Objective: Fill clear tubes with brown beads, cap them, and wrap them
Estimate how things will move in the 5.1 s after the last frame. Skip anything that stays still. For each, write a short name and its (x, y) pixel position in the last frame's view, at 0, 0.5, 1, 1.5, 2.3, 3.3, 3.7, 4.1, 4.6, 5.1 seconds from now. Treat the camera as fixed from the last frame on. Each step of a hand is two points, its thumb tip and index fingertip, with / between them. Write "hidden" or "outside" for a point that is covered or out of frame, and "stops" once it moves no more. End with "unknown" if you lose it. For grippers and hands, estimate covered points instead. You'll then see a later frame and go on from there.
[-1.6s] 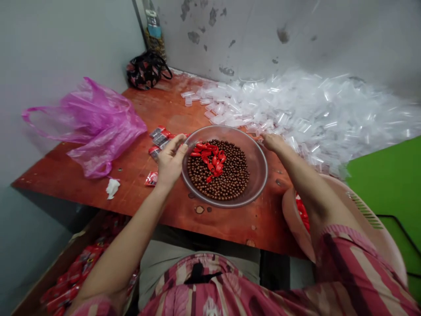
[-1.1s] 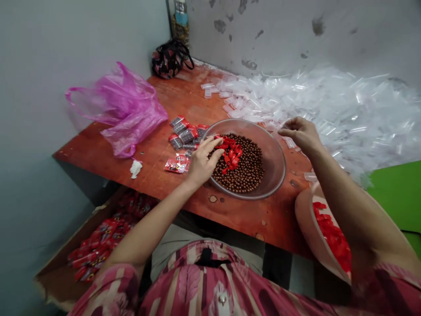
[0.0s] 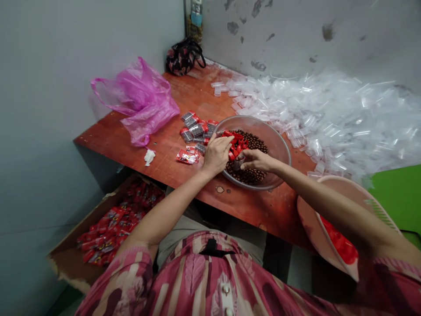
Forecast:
clear bead tube: (239, 161) (246, 150) (236, 143) (236, 144) (244, 149) (241, 154) (242, 155) (242, 150) (237, 147) (215, 133)
red tube cap: hidden hidden hidden hidden (255, 141) (249, 151) (247, 153) (251, 151) (242, 142) (230, 123)
left hand: (230, 144)/(236, 139) (245, 153)/(251, 147) (242, 147)/(245, 140) (241, 145)/(243, 138) (245, 153)/(250, 145) (245, 158)/(250, 155) (244, 160)/(248, 161) (247, 156)/(251, 152) (241, 149)/(243, 144) (230, 131)/(228, 124)
right hand: (240, 168)/(238, 163) (252, 160)/(250, 144) (251, 147)/(244, 133) (241, 155)/(239, 154) (257, 149)/(257, 145) (247, 161)/(255, 155) (246, 161)/(251, 154) (253, 154)/(241, 140) (240, 154)/(243, 134) (261, 145)/(272, 121)

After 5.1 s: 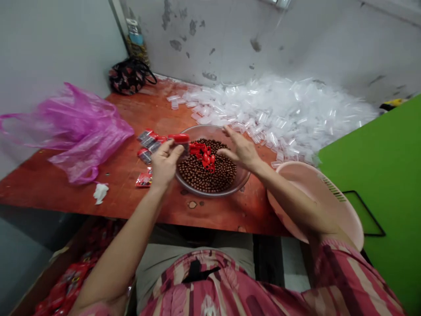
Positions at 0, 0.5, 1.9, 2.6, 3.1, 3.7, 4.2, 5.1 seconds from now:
clear bead tube: (180, 147) (167, 144) hidden hidden hidden hidden hidden hidden
clear bead tube: hidden hidden (204, 169) (207, 158) (204, 158) (207, 160) (210, 162) (208, 165)
right hand: (219, 151)/(223, 126) (254, 141)/(256, 139) (199, 180)/(197, 170) (213, 177)/(210, 167) (214, 173)/(211, 173) (209, 162)/(211, 153) (211, 165)/(209, 156) (206, 169)/(203, 166)

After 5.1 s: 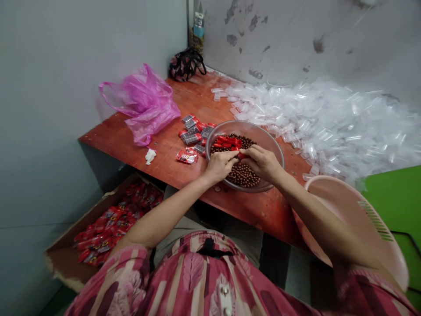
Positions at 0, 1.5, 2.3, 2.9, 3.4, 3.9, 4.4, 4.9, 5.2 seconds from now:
clear bead tube: (237, 157) (197, 127) (173, 123) stops
clear bead tube: hidden hidden (279, 125) (226, 152) (237, 146) (236, 151) (234, 145) (231, 143) (239, 151)
red tube cap: (241, 154) (207, 117) hidden hidden hidden hidden hidden hidden hidden
left hand: (237, 159)/(244, 153) (205, 123)/(204, 110) (219, 142)/(226, 136) (213, 143)/(223, 134) (234, 150)/(238, 142) (235, 154)/(242, 147) (234, 150)/(239, 141) (232, 148)/(237, 140) (235, 151)/(241, 146)
right hand: (242, 158)/(239, 155) (283, 126)/(278, 129) (274, 126)/(272, 122) (224, 157)/(225, 154) (235, 155)/(236, 152) (244, 148)/(235, 148) (247, 137)/(243, 136) (245, 144)/(235, 134) (253, 145)/(248, 138)

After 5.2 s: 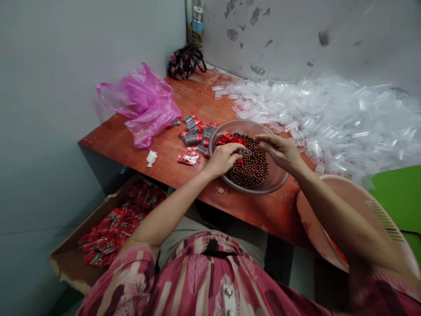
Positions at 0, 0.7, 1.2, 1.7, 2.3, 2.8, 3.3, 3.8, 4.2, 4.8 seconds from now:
clear bead tube: (244, 152) (237, 146) (239, 146) (240, 149) (241, 150) (240, 148) (238, 146) (239, 145) (237, 146) (239, 152)
left hand: (239, 152)/(246, 147) (237, 149)/(240, 140) (239, 146)/(241, 140) (240, 153)/(244, 143) (239, 154)/(244, 144) (240, 148)/(243, 142) (240, 146)/(241, 140) (239, 146)/(241, 140) (240, 148)/(242, 141) (240, 155)/(245, 148)
right hand: (259, 146)/(253, 139) (238, 162)/(242, 153) (246, 157)/(247, 155) (253, 173)/(252, 172) (251, 141)/(247, 138) (249, 159)/(247, 158) (235, 159)/(237, 153) (246, 164)/(241, 165) (247, 157)/(246, 154) (248, 155)/(243, 149)

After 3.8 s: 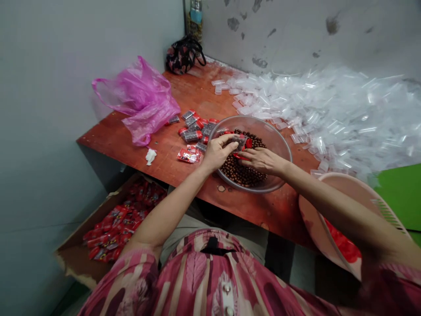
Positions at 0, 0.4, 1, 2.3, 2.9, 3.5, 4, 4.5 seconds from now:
clear bead tube: (239, 142) (237, 143) (239, 149) (240, 151) (201, 115) (163, 142) stops
red tube cap: (248, 143) (247, 145) (245, 148) (244, 147) (205, 110) (163, 136) stops
left hand: (239, 143)/(241, 136) (239, 145)/(242, 137) (240, 152)/(245, 145) (239, 151)/(245, 145) (204, 115)/(203, 104) (232, 144)/(236, 137) (232, 147)/(237, 143) (234, 144)/(236, 141)
right hand: (247, 161)/(241, 162) (247, 154)/(246, 150) (248, 153)/(244, 146) (243, 144)/(238, 147) (255, 148)/(254, 148) (303, 135)/(300, 135) (296, 140)/(292, 138) (295, 137)/(299, 138)

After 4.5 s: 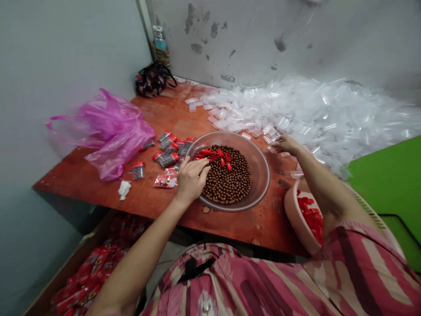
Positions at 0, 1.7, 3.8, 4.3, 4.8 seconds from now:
clear bead tube: (274, 147) hidden hidden hidden (194, 182)
left hand: (208, 166)/(210, 162) (71, 223)/(67, 223) unknown
right hand: (269, 144)/(272, 144) (168, 199)/(153, 203) unknown

